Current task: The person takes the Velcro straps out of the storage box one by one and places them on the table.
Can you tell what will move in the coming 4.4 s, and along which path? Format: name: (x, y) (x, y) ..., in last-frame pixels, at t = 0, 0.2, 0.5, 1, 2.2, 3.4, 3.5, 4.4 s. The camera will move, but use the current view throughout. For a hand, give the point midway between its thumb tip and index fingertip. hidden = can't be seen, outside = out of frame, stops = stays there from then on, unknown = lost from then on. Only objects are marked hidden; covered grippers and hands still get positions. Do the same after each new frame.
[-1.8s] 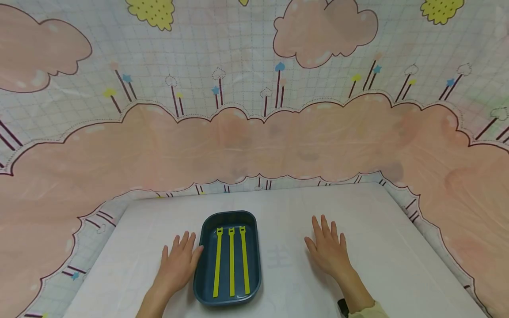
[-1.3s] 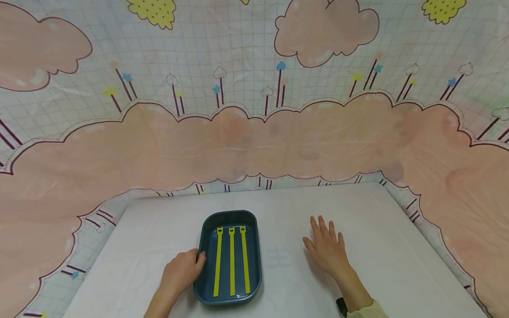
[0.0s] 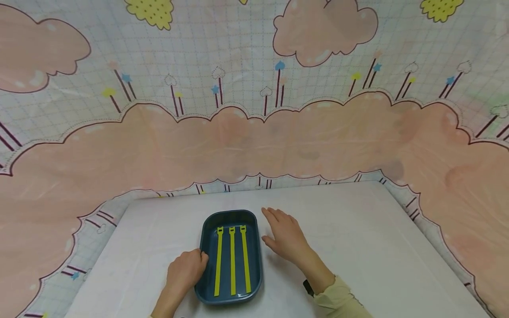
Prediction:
right hand: (257, 224) (240, 227) (230, 231) (219, 240) (208, 258) stops

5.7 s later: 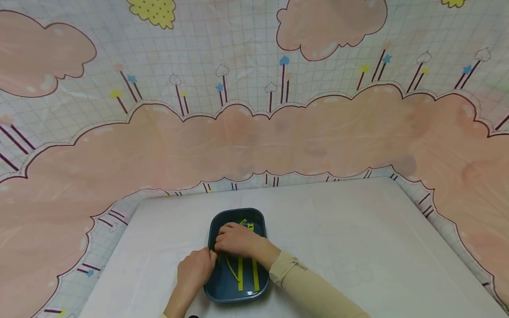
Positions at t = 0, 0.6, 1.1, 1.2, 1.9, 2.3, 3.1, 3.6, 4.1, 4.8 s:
yellow Velcro strap: (226, 256) (226, 243) (231, 238) (232, 237) (240, 228) (250, 221) (272, 218) (279, 225) (287, 237) (288, 243)
right hand: (215, 252) (221, 239) (225, 235) (226, 234) (236, 227) (245, 221) (267, 215) (276, 221) (282, 234) (284, 238)

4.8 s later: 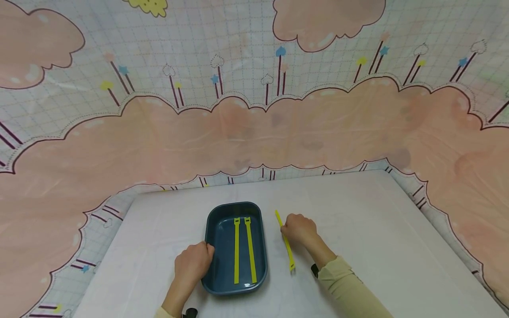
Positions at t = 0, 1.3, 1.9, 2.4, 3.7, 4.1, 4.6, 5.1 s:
right hand: (280, 232) (281, 236) (281, 236) (276, 230) (251, 223) (242, 226) (234, 235) (230, 240)

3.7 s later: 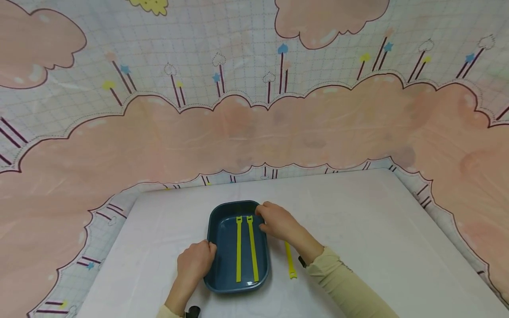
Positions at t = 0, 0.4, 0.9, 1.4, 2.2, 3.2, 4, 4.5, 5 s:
right hand: (253, 221) (245, 225) (236, 233) (232, 239) (231, 245) (228, 247) (222, 250) stops

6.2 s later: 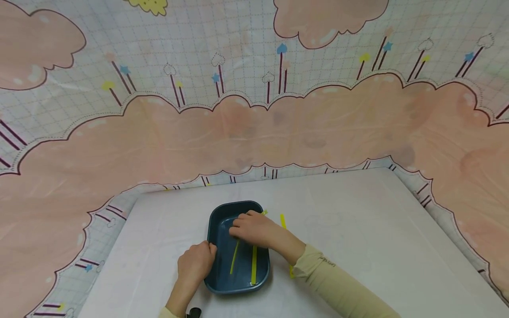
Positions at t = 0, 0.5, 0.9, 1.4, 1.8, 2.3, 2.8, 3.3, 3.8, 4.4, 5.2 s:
yellow Velcro strap: (239, 240) (243, 228) (248, 224) (255, 216) (265, 209) (279, 209) (290, 219) (298, 233) (298, 239) (301, 243) (301, 242)
right hand: (232, 237) (238, 227) (243, 225) (249, 218) (258, 209) (273, 208) (287, 217) (293, 227) stops

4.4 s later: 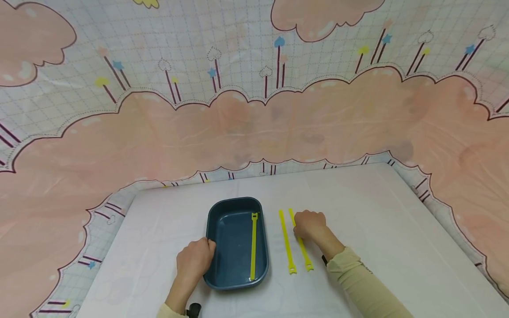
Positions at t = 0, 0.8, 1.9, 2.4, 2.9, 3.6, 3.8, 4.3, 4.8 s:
yellow Velcro strap: (300, 240) (299, 240) (292, 222) stops
right hand: (293, 230) (293, 226) (265, 207) (254, 209) (247, 215) (241, 225) (241, 227) (241, 231) (241, 236)

